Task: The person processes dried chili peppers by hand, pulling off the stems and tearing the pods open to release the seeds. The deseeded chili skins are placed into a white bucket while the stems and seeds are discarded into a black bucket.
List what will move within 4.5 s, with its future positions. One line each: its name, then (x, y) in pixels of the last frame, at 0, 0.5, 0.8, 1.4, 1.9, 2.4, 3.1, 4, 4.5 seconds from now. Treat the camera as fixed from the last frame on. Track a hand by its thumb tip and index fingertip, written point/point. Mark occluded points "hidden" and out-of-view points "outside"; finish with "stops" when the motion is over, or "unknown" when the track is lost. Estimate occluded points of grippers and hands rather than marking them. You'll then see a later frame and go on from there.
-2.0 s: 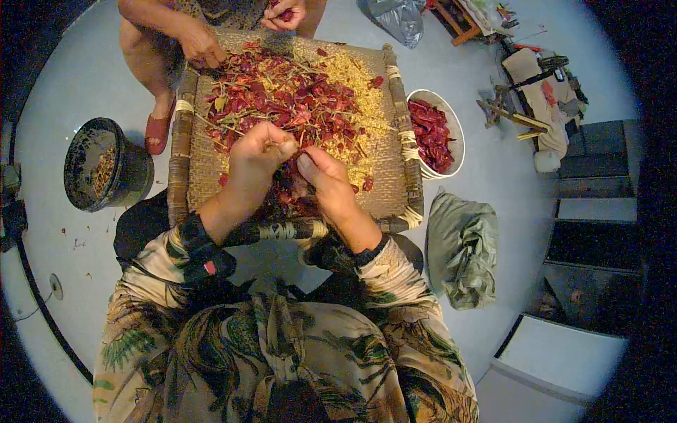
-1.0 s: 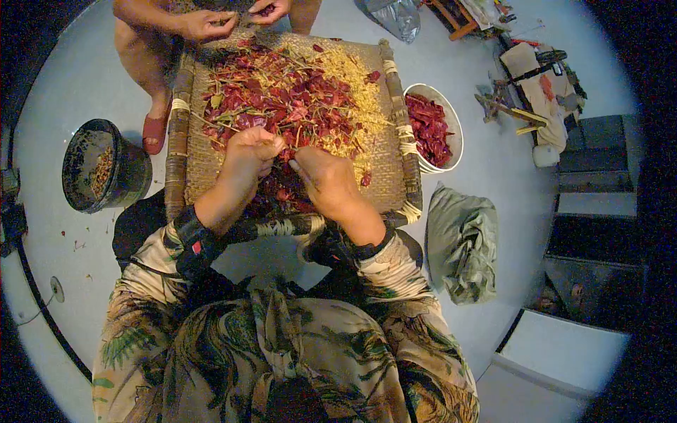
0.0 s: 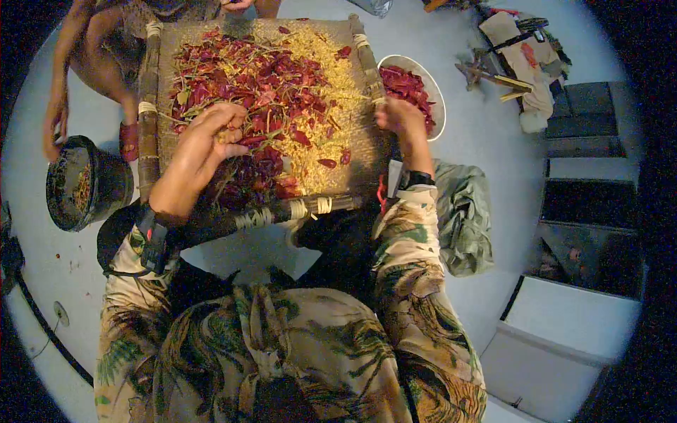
small dried red chili: (345, 158) (345, 158) (342, 164) (321, 117) (268, 136) (253, 134) (250, 136) (250, 147) (255, 137)
left hand: (231, 112)/(241, 111) (233, 119)/(238, 120) (236, 120)/(239, 123) (263, 139)/(261, 143) (271, 147)/(266, 143) (260, 135)/(253, 137) (257, 144)/(258, 137) (250, 140)/(252, 144) (243, 131)/(246, 132)
right hand: (388, 103)/(384, 105) (341, 157)/(352, 147) (343, 151)/(353, 141) (330, 112)/(327, 119) (291, 125)/(290, 132) (274, 133)/(273, 124) (276, 142)/(276, 141) (281, 148)/(274, 147) (289, 140)/(282, 135)

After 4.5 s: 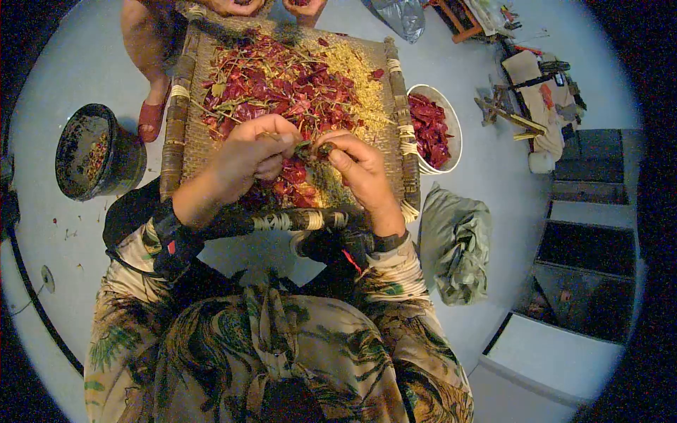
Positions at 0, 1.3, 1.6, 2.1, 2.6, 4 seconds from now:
small dried red chili: (324, 151) (314, 146) (313, 147) (307, 150) (366, 122) hidden
left hand: (290, 138)/(292, 140) (300, 149)/(299, 152) (301, 151)/(296, 156) (295, 151)/(295, 152) (290, 139)/(287, 147) (300, 148)/(299, 150)
right hand: (330, 155)/(322, 149) (322, 151)/(317, 143) (321, 152)/(317, 145) (316, 158)/(313, 150) (373, 124)/(368, 120) (342, 133)/(337, 134)

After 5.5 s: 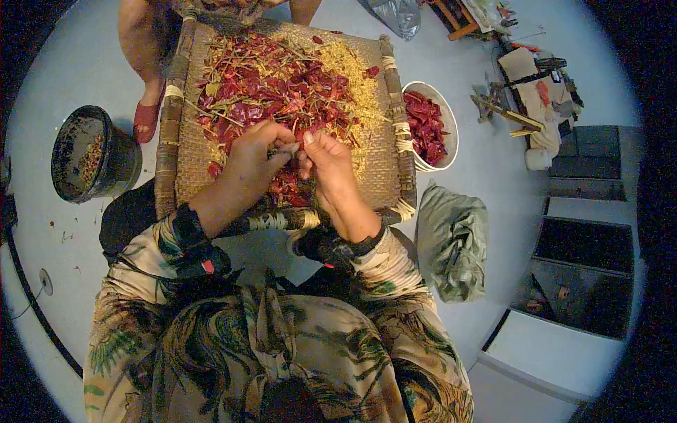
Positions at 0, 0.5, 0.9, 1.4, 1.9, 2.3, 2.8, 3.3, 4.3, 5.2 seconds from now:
bunch of chili stems and cores: hidden hidden hidden hidden hidden hidden hidden (284, 141) (257, 143) hidden
left hand: (294, 149)/(289, 143) (285, 149)/(284, 140) (289, 138)/(290, 141) (290, 139)/(290, 149) (285, 146)/(284, 138) (288, 153)/(284, 149) (288, 138)/(288, 143) (292, 139)/(292, 145) (265, 122)/(278, 128) (291, 143)/(290, 143)
right hand: (307, 133)/(302, 149) (305, 137)/(301, 151) (309, 135)/(303, 144) (310, 136)/(310, 149) (305, 134)/(299, 144) (301, 136)/(297, 145) (311, 136)/(306, 137) (312, 131)/(307, 137) (401, 111)/(395, 107) (313, 145)/(316, 135)

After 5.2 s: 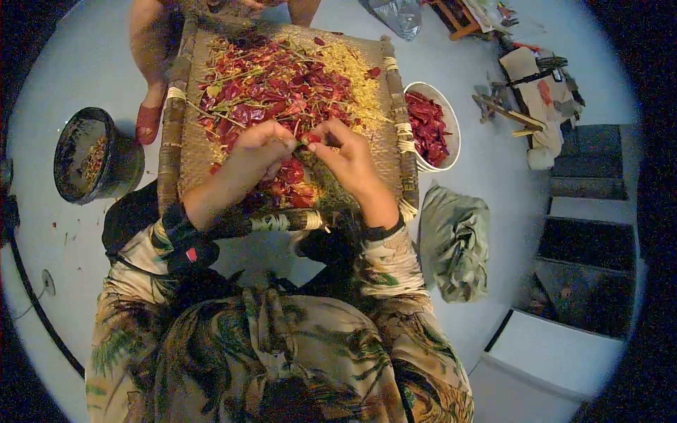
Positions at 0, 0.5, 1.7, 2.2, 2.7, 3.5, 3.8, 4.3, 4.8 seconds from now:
dried red chili pod: (310, 139) (304, 144) (288, 155) (293, 150) (300, 146) (294, 149) (291, 152) (315, 137) (341, 129)
left hand: (293, 145)/(292, 144) (292, 150)/(289, 153) (282, 162)/(280, 168) (282, 144)/(283, 149) (280, 142)/(281, 144) (286, 146)/(283, 153) (282, 152)/(281, 157) (284, 138)/(286, 144) (288, 141)/(289, 144)
right hand: (315, 146)/(318, 136) (311, 151)/(313, 142) (299, 166)/(295, 159) (301, 145)/(298, 142) (307, 139)/(303, 135) (305, 145)/(302, 139) (299, 148)/(298, 144) (321, 128)/(317, 126) (347, 121)/(345, 120)

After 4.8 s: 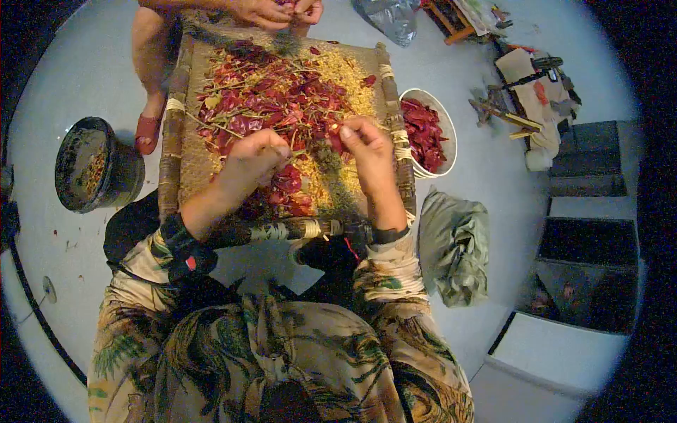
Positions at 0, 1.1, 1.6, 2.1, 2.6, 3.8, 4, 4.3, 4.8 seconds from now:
dried red chili pod: (336, 139) (294, 155) (315, 145) (295, 153) (289, 159) (428, 129) hidden hidden hidden
left hand: (285, 152)/(285, 155) (275, 148)/(274, 153) (278, 143)/(275, 147) (288, 151)/(285, 153) (280, 153)/(279, 158) (263, 139)/(268, 135) (264, 140)/(273, 135) (269, 143)/(274, 140) (275, 148)/(281, 144)
right hand: (342, 131)/(340, 130) (306, 153)/(308, 148) (320, 138)/(318, 137) (306, 152)/(306, 147) (300, 159)/(301, 153) (437, 131)/(432, 126) (385, 117)/(382, 114) (337, 126)/(329, 112) (337, 126)/(336, 126)

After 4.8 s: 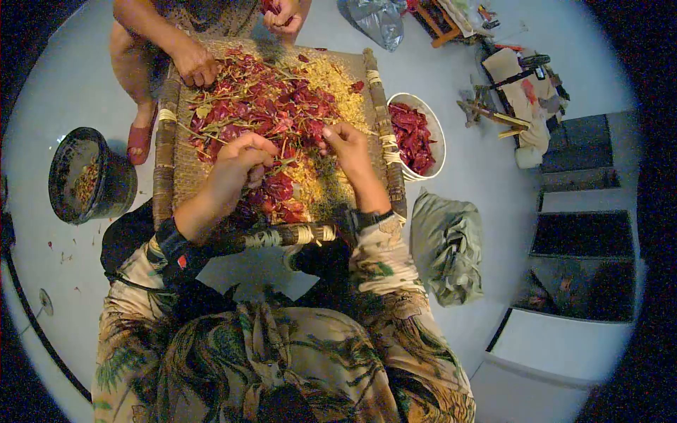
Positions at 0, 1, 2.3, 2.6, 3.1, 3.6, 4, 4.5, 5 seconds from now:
bright red chili piece: (318, 133) (288, 148) hidden hidden hidden hidden hidden hidden hidden
small red chili scrap: hidden hidden hidden (324, 134) (302, 142) (286, 159) hidden hidden hidden
left hand: (267, 157)/(272, 152) (282, 162)/(278, 163) (282, 164)/(275, 161) (275, 158)/(280, 150) (274, 155)/(271, 152) (283, 157)/(278, 154) (274, 154)/(270, 153) stops
right hand: (327, 133)/(325, 133) (292, 159)/(284, 149) (356, 124)/(354, 124) (319, 138)/(325, 130) (307, 146)/(307, 143) (287, 167)/(292, 164) (358, 131)/(352, 132) (307, 150)/(315, 133) (314, 144)/(331, 124)

